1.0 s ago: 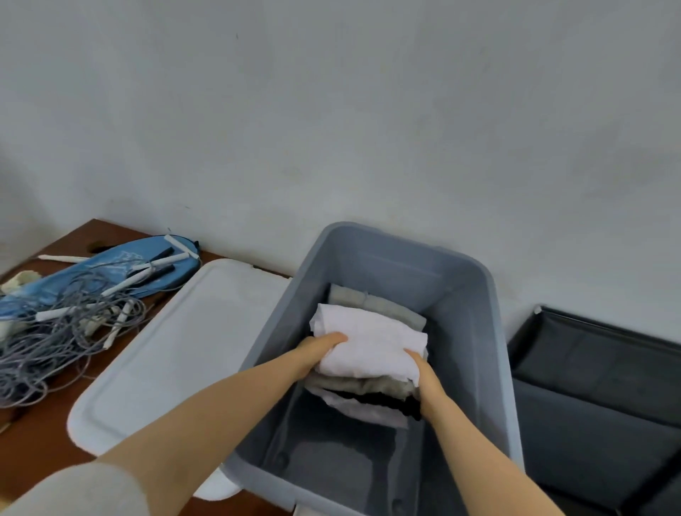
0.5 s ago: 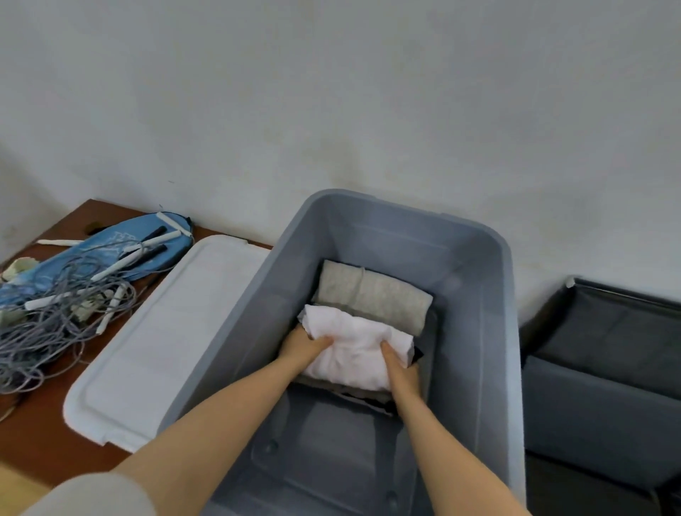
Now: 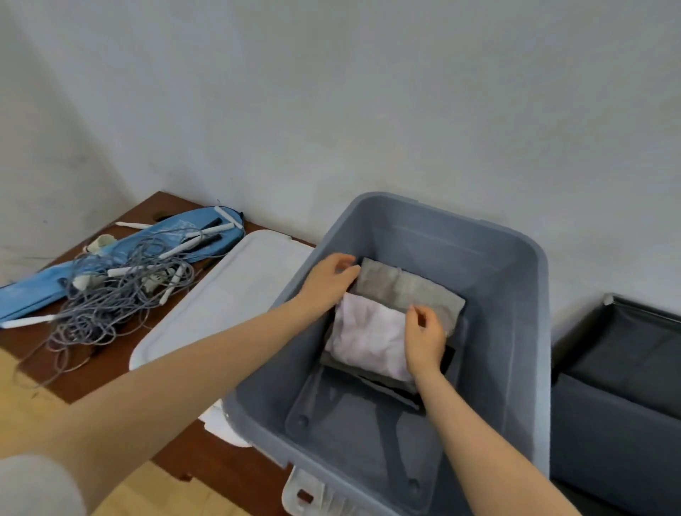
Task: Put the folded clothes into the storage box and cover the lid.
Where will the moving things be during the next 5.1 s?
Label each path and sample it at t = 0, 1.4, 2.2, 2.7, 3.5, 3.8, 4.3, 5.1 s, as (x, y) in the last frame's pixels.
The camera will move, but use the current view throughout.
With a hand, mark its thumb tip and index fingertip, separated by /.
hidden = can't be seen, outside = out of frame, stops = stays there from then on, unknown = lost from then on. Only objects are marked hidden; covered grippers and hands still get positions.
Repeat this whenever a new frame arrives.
white plastic box lid: (229, 309) (242, 320) (209, 302) (175, 263) (313, 298) (375, 331) (396, 345) (390, 347)
left hand: (355, 267)/(353, 260) (181, 315)/(172, 319) (134, 285)/(137, 285) (105, 254)/(114, 260) (220, 270)/(224, 279) (269, 301)/(268, 307) (294, 303)/(281, 318) (313, 386)/(323, 381)
right hand: (411, 312)/(406, 314) (262, 363)/(295, 367) (272, 347)/(280, 358) (225, 291)/(224, 298) (401, 348)/(407, 372) (505, 410)/(514, 439) (531, 435)/(529, 460) (499, 428)/(497, 401)

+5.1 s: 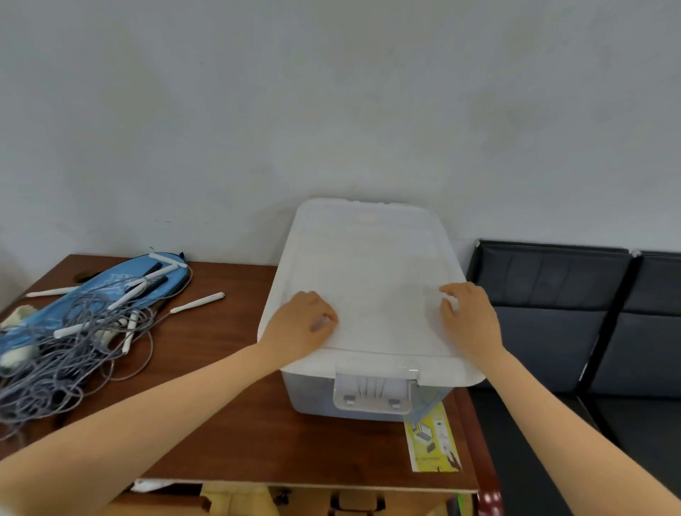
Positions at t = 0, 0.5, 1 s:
white plastic box lid: (369, 284) (379, 293) (380, 294)
left hand: (330, 321)/(335, 318) (338, 337)/(339, 337) (341, 347)/(347, 351)
right hand: (446, 301)/(440, 290) (400, 415)/(397, 353) (398, 430)/(391, 348)

